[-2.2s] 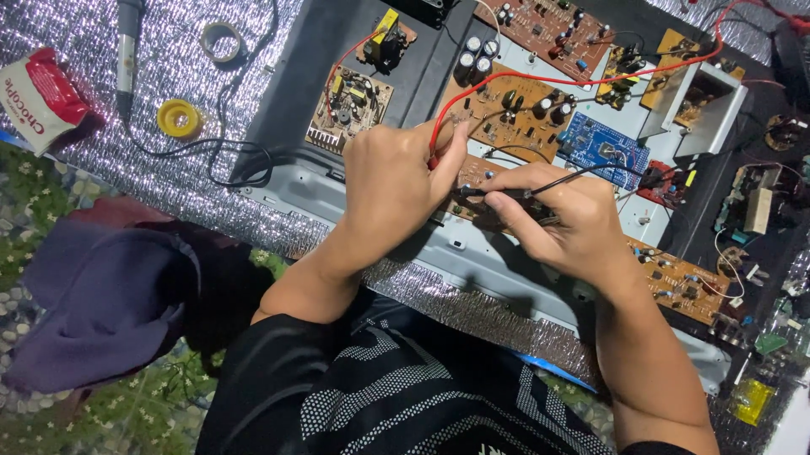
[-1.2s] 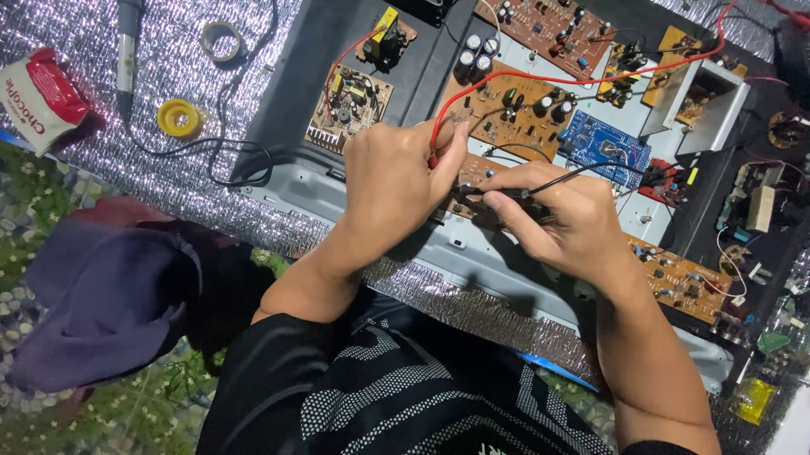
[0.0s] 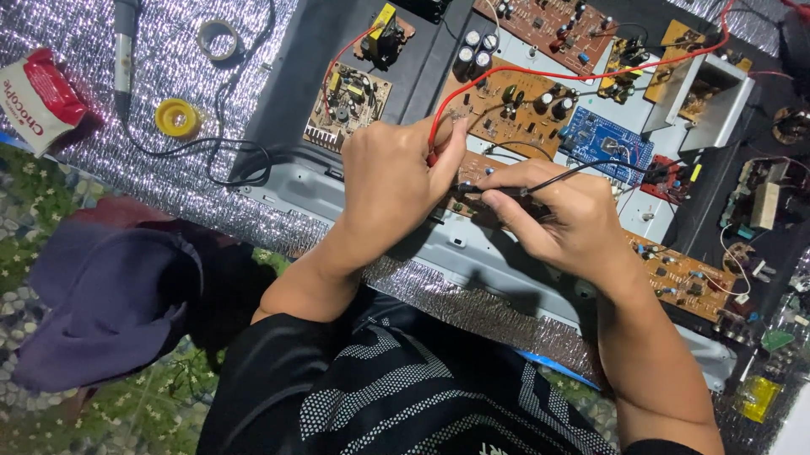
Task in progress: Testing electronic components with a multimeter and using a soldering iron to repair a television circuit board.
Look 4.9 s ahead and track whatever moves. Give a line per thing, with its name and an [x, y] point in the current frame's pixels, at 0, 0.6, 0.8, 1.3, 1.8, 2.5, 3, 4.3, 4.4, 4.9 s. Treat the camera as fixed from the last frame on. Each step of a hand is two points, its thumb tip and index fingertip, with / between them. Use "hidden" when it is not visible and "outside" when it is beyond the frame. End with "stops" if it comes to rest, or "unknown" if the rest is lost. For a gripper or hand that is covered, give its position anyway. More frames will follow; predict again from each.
red multimeter probe: [432, 158] [430, 159] [432, 158] [431, 159] [430, 159] [430, 159] [429, 158] [424, 135] [426, 134] [434, 138]
black multimeter probe: [495, 190] [493, 190] [494, 189] [493, 188] [494, 189] [494, 188] [494, 189] [531, 170] [527, 174] [518, 169]
left hand: [458, 121]/[418, 172] [456, 123]/[418, 169] [460, 123]/[418, 169] [457, 124]/[422, 170] [454, 125]/[421, 169] [454, 123]/[419, 170] [455, 123]/[419, 171] [457, 94]/[425, 149] [460, 96]/[430, 146] [466, 100]/[428, 157]
right hand: [491, 190]/[479, 185] [490, 193]/[479, 184] [489, 192]/[478, 185] [493, 189]/[481, 185] [495, 190]/[482, 185] [494, 189]/[482, 186] [493, 191]/[481, 186] [538, 165]/[538, 171] [531, 170]/[529, 166] [523, 170]/[531, 179]

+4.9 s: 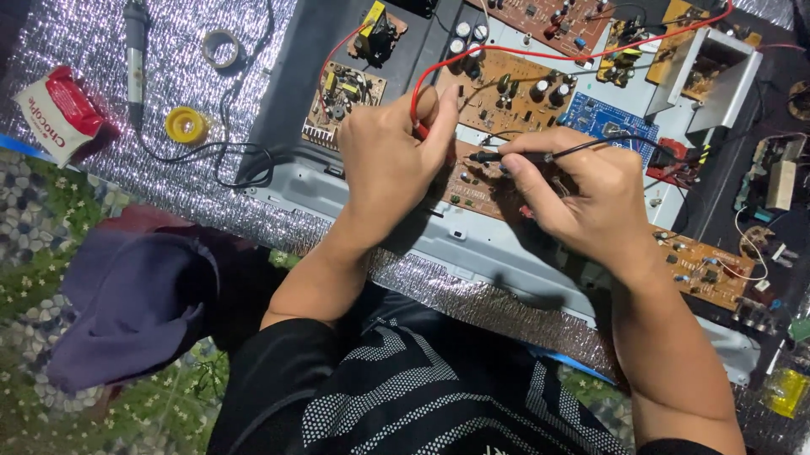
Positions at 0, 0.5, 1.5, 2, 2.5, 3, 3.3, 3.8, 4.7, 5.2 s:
red multimeter probe: [421, 130] [422, 135] [422, 132] [427, 134] [427, 135] [429, 138] [436, 140] [429, 131] [405, 119] [395, 115]
black multimeter probe: [508, 157] [500, 159] [498, 159] [504, 157] [500, 159] [513, 153] [526, 153] [542, 151] [525, 151] [493, 148]
left hand: [451, 91]/[417, 149] [451, 93]/[419, 153] [452, 92]/[415, 146] [455, 96]/[419, 148] [457, 94]/[421, 150] [462, 96]/[420, 154] [471, 98]/[429, 154] [468, 93]/[429, 148] [437, 80]/[437, 110] [427, 71]/[402, 122]
right hand: [512, 158]/[522, 167] [500, 163]/[499, 152] [498, 164]/[498, 150] [504, 160]/[503, 149] [501, 164]/[498, 151] [513, 155]/[510, 148] [528, 152]/[525, 149] [544, 144]/[542, 147] [525, 150]/[524, 144] [496, 155]/[497, 146]

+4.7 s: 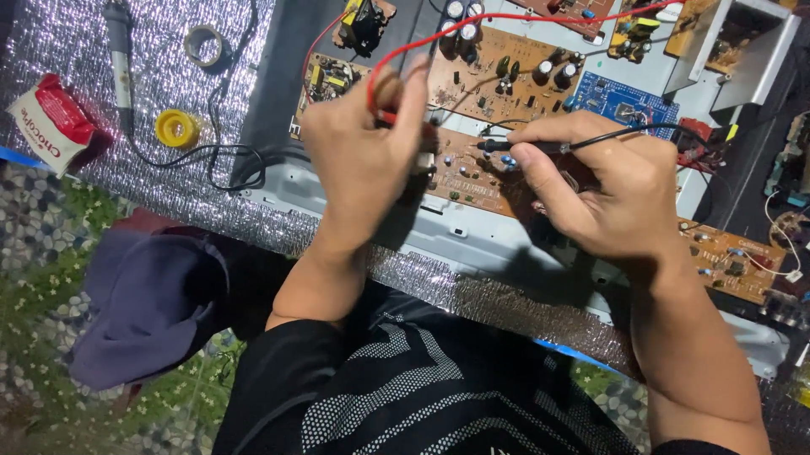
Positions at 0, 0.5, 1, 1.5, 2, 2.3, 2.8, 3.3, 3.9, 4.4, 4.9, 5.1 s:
red multimeter probe: [389, 118] [377, 114] [380, 116] [384, 115] [384, 115] [385, 116] [383, 118] [345, 114] [327, 107] [336, 84] [335, 80] [338, 73]
black multimeter probe: [521, 147] [487, 144] [476, 154] [479, 152] [480, 153] [481, 152] [484, 152] [521, 143] [479, 145] [434, 136] [470, 129] [469, 129]
left hand: [420, 73]/[423, 106] [407, 64]/[386, 121] [409, 68]/[384, 126] [412, 69]/[387, 122] [414, 69]/[386, 124] [415, 67]/[389, 124] [416, 70]/[390, 127] [371, 61]/[365, 118] [343, 64]/[332, 116] [347, 58]/[341, 90] [327, 70]/[341, 88] [335, 95]/[330, 102]
right hand: [521, 147]/[521, 139] [491, 152]/[491, 142] [475, 163]/[476, 153] [480, 159]/[479, 147] [479, 161]/[479, 149] [480, 160]/[480, 149] [479, 162]/[482, 146] [530, 143]/[531, 134] [489, 146]/[489, 135] [442, 133]/[441, 122] [451, 123]/[454, 120] [449, 125]/[462, 119]

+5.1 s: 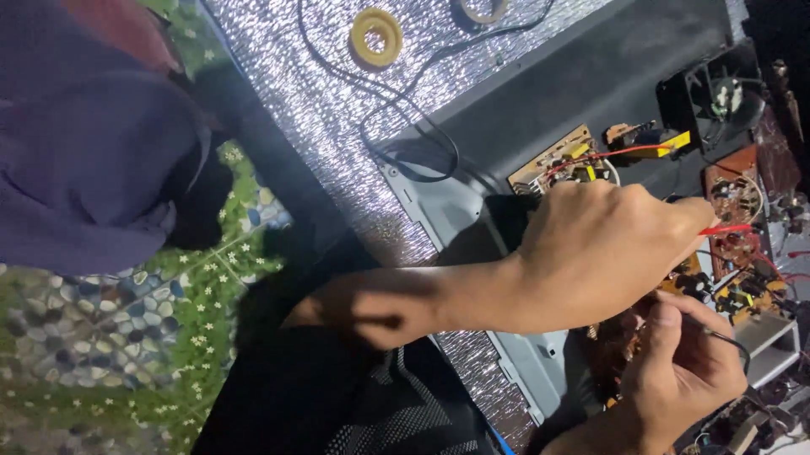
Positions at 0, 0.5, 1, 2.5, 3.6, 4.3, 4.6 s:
red multimeter probe: [702, 233] [693, 234] [641, 295] [604, 307] [602, 323] [590, 331] [597, 330]
black multimeter probe: [683, 318] [668, 330] [642, 357] [631, 343] [640, 350] [663, 358] [671, 369]
left hand: [650, 224]/[657, 235] [705, 238]/[657, 241] [672, 299]/[678, 279] [657, 295]/[609, 307] [653, 311]/[600, 341] [648, 309]/[594, 348] [646, 316]/[601, 348]
right hand: [673, 303]/[669, 296] [696, 339]/[691, 331] [655, 359]/[655, 348] [649, 349]/[644, 343] [646, 351]/[647, 351] [687, 369]/[693, 439] [690, 374]/[714, 453]

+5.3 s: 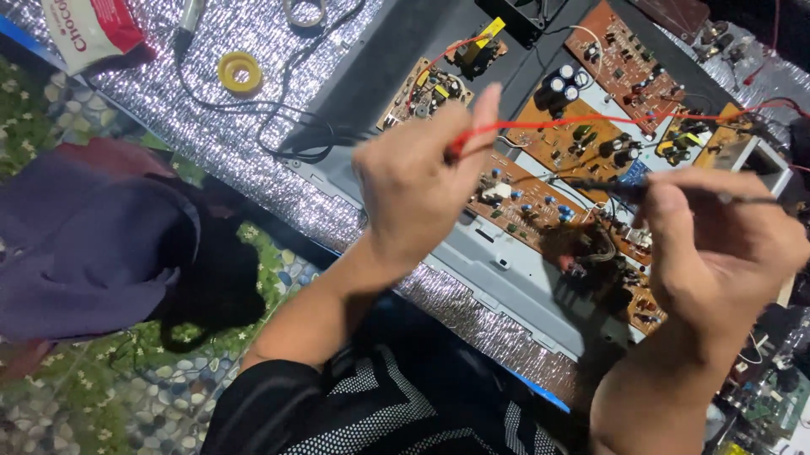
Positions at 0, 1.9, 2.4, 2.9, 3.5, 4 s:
red multimeter probe: [454, 148] [477, 5] outside outside [440, 74] [428, 80]
black multimeter probe: [623, 188] hidden [516, 97] [497, 104] [475, 126] [468, 143]
left hand: [499, 108]/[468, 160] outside/[486, 5] unknown

